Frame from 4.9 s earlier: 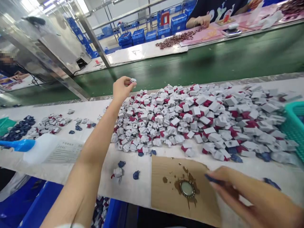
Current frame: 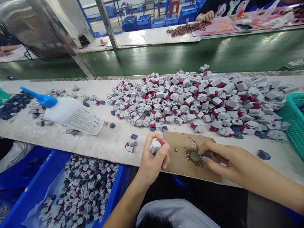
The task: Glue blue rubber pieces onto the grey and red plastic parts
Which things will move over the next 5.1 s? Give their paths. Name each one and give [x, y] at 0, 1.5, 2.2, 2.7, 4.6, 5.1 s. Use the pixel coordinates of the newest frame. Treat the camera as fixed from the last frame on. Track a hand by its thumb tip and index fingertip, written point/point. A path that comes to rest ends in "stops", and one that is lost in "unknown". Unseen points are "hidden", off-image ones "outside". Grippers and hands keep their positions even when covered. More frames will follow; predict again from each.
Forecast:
grey and red plastic part: [156, 146] [182, 148] [193, 166] [200, 157] hidden hidden
blue rubber piece: [205, 156] [207, 149] [203, 156] [214, 157] hidden hidden
grey and red plastic part: hidden hidden hidden hidden [146, 53] [131, 66]
left hand: [169, 143]/[161, 142] [192, 154]/[182, 149] [207, 178]/[195, 156] [218, 167]/[201, 161] [145, 63]/[141, 69] [134, 68]/[131, 63]
right hand: [203, 158]/[201, 157] [205, 150]/[200, 148] [199, 157]/[199, 164] [207, 96]/[187, 121] unknown

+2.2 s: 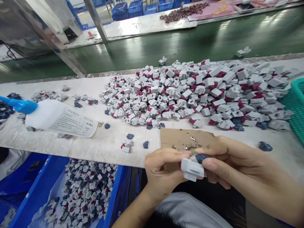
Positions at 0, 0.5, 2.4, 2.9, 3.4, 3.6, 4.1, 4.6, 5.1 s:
grey and red plastic part: [191, 168] [200, 157] hidden hidden hidden hidden hidden hidden hidden
blue rubber piece: [202, 158] [215, 157] hidden hidden hidden hidden hidden hidden hidden
grey and red plastic part: hidden hidden [135, 43] [123, 59] [150, 113] [167, 152] [168, 156] [207, 202] [181, 175]
blue rubber piece: hidden hidden hidden hidden [251, 148] [215, 159] [216, 153] [216, 144] [206, 152]
left hand: [207, 180]/[194, 159] [219, 168]/[200, 162] [135, 55]/[131, 63] [125, 62]/[122, 56] [158, 113]/[148, 109] [174, 151]/[169, 143] [175, 157]/[172, 149] [221, 215]/[215, 195] [194, 187]/[191, 165]
right hand: [198, 160]/[198, 167] [205, 89]/[184, 119] unknown

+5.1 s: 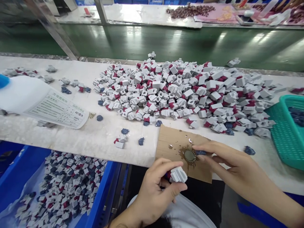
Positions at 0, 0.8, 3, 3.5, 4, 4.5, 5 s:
grey and red plastic part: [177, 175] [172, 165] hidden hidden hidden hidden hidden
blue rubber piece: [201, 153] [189, 158] hidden hidden hidden hidden hidden
grey and red plastic part: hidden hidden hidden hidden [165, 147] [169, 158] [169, 158]
blue rubber piece: hidden hidden hidden hidden hidden [202, 157] [192, 155]
left hand: [188, 187]/[186, 165] [182, 174]/[174, 158] [111, 50]/[106, 46] unknown
right hand: [201, 155]/[191, 150] [195, 161]/[187, 158] unknown

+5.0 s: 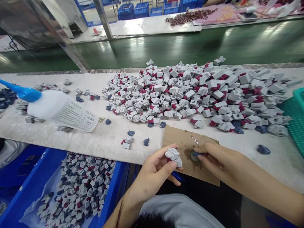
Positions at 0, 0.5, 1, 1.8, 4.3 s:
grey and red plastic part: [173, 156] [173, 153] [179, 158] [173, 173] hidden
blue rubber piece: [198, 155] [198, 155] [198, 155] [186, 175] hidden
left hand: [180, 162]/[178, 145] [179, 158]/[177, 147] [188, 165]/[179, 151] [189, 191]/[176, 178] [180, 157]/[173, 144]
right hand: [201, 156]/[197, 158] [201, 158]/[193, 156] [202, 158]/[196, 155] [185, 179]/[182, 177] unknown

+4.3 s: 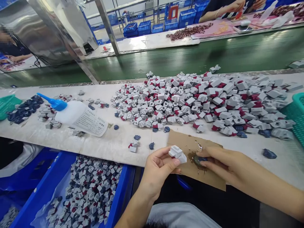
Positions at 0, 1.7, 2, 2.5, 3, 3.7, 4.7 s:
grey and red plastic part: hidden hidden [127, 68] [154, 103] [160, 135] [180, 149] [187, 163]
blue rubber piece: hidden hidden hidden hidden [208, 159] [199, 147] [195, 158]
left hand: [183, 158]/[177, 147] [133, 69]/[130, 66] [130, 70]/[129, 71] [159, 101]/[153, 108] [166, 138]/[159, 136] [186, 153]/[177, 149] [188, 165]/[184, 159]

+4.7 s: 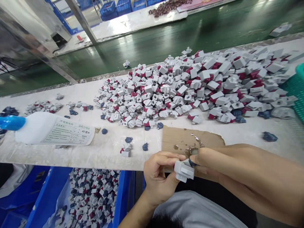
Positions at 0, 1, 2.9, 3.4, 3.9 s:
grey and red plastic part: [184, 170] [206, 170] hidden hidden hidden
blue rubber piece: [193, 162] [216, 173] hidden hidden hidden
left hand: [185, 171]/[179, 166] [202, 162]/[205, 165] [140, 57]/[137, 56] [170, 68]/[169, 69] [160, 117]/[166, 118]
right hand: [208, 163]/[216, 177] [183, 115]/[171, 138] unknown

